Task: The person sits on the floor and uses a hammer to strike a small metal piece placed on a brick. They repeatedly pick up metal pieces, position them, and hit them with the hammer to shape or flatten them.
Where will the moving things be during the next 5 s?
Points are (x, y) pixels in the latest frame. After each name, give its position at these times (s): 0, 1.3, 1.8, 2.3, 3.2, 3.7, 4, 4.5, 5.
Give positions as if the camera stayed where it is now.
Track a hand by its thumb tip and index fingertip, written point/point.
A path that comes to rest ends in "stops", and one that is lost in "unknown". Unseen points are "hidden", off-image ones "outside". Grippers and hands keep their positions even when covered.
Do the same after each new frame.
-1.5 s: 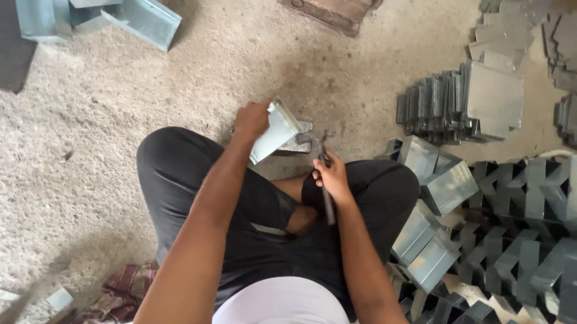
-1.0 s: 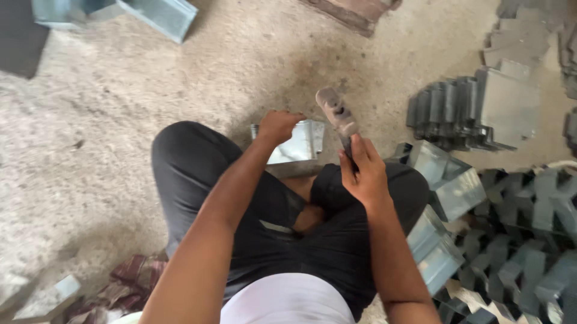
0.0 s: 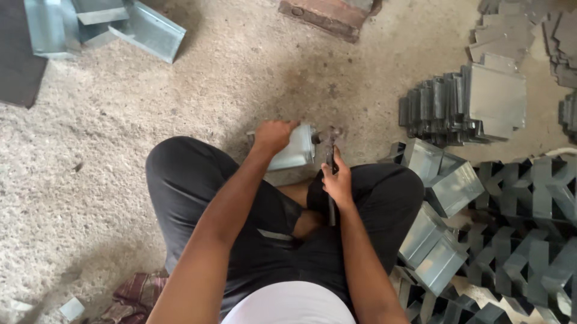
ball-peen hammer: (331, 164) (333, 139) (345, 150) (320, 139) (340, 157) (337, 147) (325, 172) (341, 164) (333, 183)
folded sheet-metal tray: (288, 148) (278, 133) (307, 123) (306, 123) (287, 127) (277, 138) (277, 137) (281, 138) (313, 124)
left hand: (284, 132)/(298, 123) (289, 124)/(288, 124) (292, 131)/(286, 115) (293, 134)/(289, 122) (292, 129)/(291, 113) (282, 124)/(282, 113) (291, 120)/(289, 106) (296, 125)/(289, 134) (288, 123)/(288, 125)
right hand: (321, 165)/(333, 146) (325, 150)/(335, 125) (336, 174)/(357, 140) (317, 151)/(327, 120) (332, 169)/(345, 141) (328, 146)/(338, 126) (317, 169)/(330, 153) (331, 176)/(348, 156) (325, 194)/(339, 169)

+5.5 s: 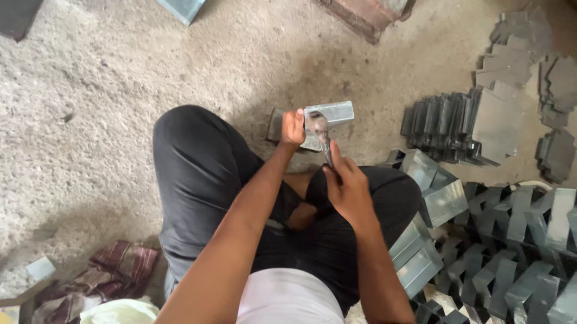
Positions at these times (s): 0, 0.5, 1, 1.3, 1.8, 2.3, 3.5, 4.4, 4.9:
ball-peen hammer: (326, 151) (349, 151) (343, 169) (357, 160) (348, 134) (352, 149) (354, 153) (396, 158) (351, 150)
folded sheet-metal tray: (326, 116) (323, 117) (283, 116) (289, 139) (292, 139) (293, 142) (288, 147) (294, 129) (294, 132)
left hand: (302, 120)/(302, 118) (304, 118)/(305, 114) (308, 127)/(307, 122) (315, 153)/(307, 109) (313, 157)/(310, 111) (314, 158)/(312, 111) (295, 133)/(310, 128) (309, 127)/(311, 122) (309, 127)/(310, 125)
right hand: (331, 175)/(342, 149) (340, 168)/(356, 142) (331, 173)/(348, 155) (349, 167)/(370, 150) (347, 156)/(354, 132) (346, 159)/(361, 138) (344, 167)/(361, 149) (375, 170)/(402, 155) (345, 160)/(360, 138)

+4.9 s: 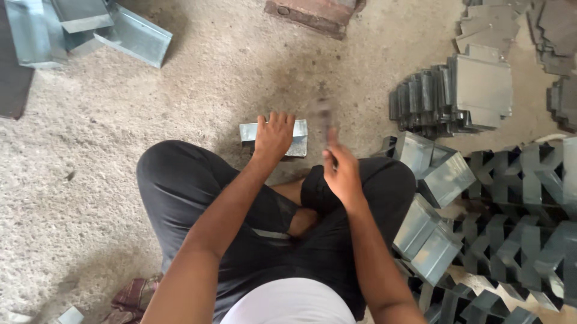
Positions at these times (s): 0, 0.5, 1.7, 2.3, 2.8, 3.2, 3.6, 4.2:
ball-peen hammer: (328, 140) (327, 166) (302, 137) (341, 144) (320, 163) (304, 164) (313, 169) (302, 146)
folded sheet-metal tray: (273, 133) (270, 121) (304, 118) (287, 136) (279, 119) (274, 112) (283, 105) (286, 112)
left hand: (287, 125)/(287, 122) (275, 123)/(278, 112) (288, 131)/(284, 118) (271, 126)/(274, 112) (266, 116)/(255, 88) (256, 117)/(250, 94) (262, 120)/(258, 104) (267, 126)/(266, 112)
right hand: (325, 151)/(334, 126) (320, 172)/(328, 153) (300, 153)/(302, 127) (335, 162)/(346, 141) (315, 169)/(327, 153) (302, 179)/(305, 159) (308, 179)/(315, 159) (303, 161)/(307, 141)

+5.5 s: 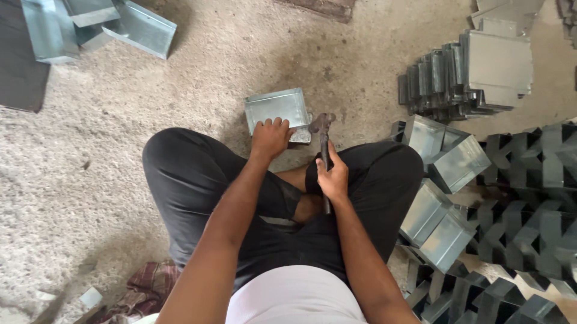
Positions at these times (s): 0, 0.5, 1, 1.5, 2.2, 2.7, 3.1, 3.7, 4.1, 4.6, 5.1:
ball-peen hammer: (325, 153) (326, 146) (336, 147) (330, 144) (305, 168) (283, 144) (317, 153) (336, 137) (334, 130) (327, 151) (319, 148)
folded sheet-metal tray: (276, 112) (277, 109) (272, 120) (277, 123) (293, 108) (298, 102) (306, 107) (277, 125) (279, 121) (282, 123) (277, 122)
left hand: (292, 131)/(284, 128) (294, 130)/(285, 127) (291, 120)/(279, 125) (283, 106)/(272, 118) (273, 109)/(271, 106) (273, 109)/(273, 110) (282, 108)/(280, 109) (300, 138)/(287, 98) (301, 138)/(284, 96) (304, 127)/(281, 93) (261, 124)/(251, 115)
right hand: (317, 158)/(329, 139) (323, 157)/(332, 136) (332, 160)/(345, 139) (327, 156)/(335, 134) (305, 190)/(316, 158) (293, 165)/(299, 142) (321, 171)/(328, 147) (328, 152)/(342, 131) (329, 149)/(341, 126) (323, 157)/(335, 139) (312, 154)/(320, 136)

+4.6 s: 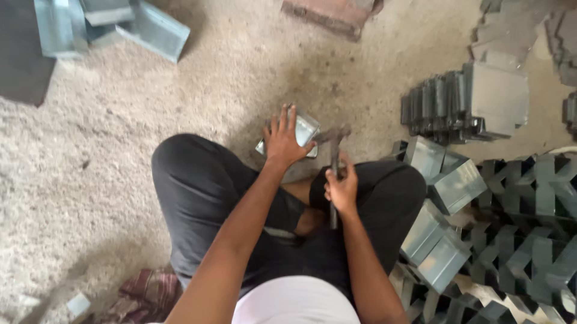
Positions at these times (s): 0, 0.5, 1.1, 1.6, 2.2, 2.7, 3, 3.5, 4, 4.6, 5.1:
ball-peen hammer: (334, 166) (325, 162) (340, 167) (347, 185) (347, 185) (347, 185) (330, 165) (340, 145) (339, 158) (347, 149) (354, 152)
folded sheet-metal tray: (459, 185) (459, 185) (459, 185) (469, 182) (410, 134) (289, 161) (288, 141) (289, 149) (293, 134) stops
left hand: (312, 140)/(291, 105) (267, 134)/(257, 124) (217, 84)/(212, 75) (279, 121)/(281, 118) (280, 120)/(285, 119) (291, 131)/(293, 122) (279, 124)/(283, 111) (293, 131)/(303, 119) (300, 124)/(310, 106) (310, 132)/(310, 127) (310, 129)/(310, 126)
right hand: (329, 171)/(341, 153) (317, 166)/(326, 150) (326, 168)/(335, 153) (445, 187)/(457, 189) (429, 155)/(430, 144) (323, 158)/(323, 148) (323, 166)/(326, 164) (331, 159)/(348, 135) (330, 164)/(343, 146) (341, 158)/(353, 133) (345, 158)/(359, 135)

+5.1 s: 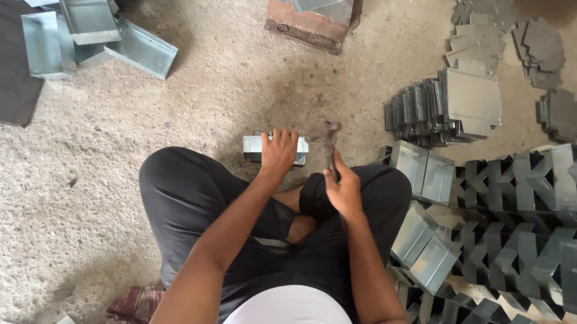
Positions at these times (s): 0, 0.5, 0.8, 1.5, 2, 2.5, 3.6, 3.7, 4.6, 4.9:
ball-peen hammer: (332, 162) (376, 157) (306, 152) (301, 145) (297, 153) (308, 147) (318, 168) (323, 159) (320, 149) (324, 155)
folded sheet-metal tray: (275, 147) (304, 130) (306, 130) (304, 129) (305, 126) (303, 129) (273, 149) (273, 150) (280, 157) (281, 155)
left hand: (290, 141)/(290, 139) (289, 141)/(284, 128) (290, 143)/(286, 131) (289, 142)/(284, 129) (289, 143)/(285, 130) (287, 141)/(283, 129) (283, 145)/(286, 116) (285, 148)/(287, 118) (287, 154)/(291, 123) (289, 155)/(294, 124)
right hand: (323, 167)/(335, 144) (354, 188)/(383, 154) (303, 168)/(301, 135) (302, 168)/(296, 138) (300, 172)/(298, 145) (306, 167)/(308, 140) (314, 178)/(321, 155) (318, 171)/(329, 148) (324, 161)/(319, 137) (323, 168)/(324, 143)

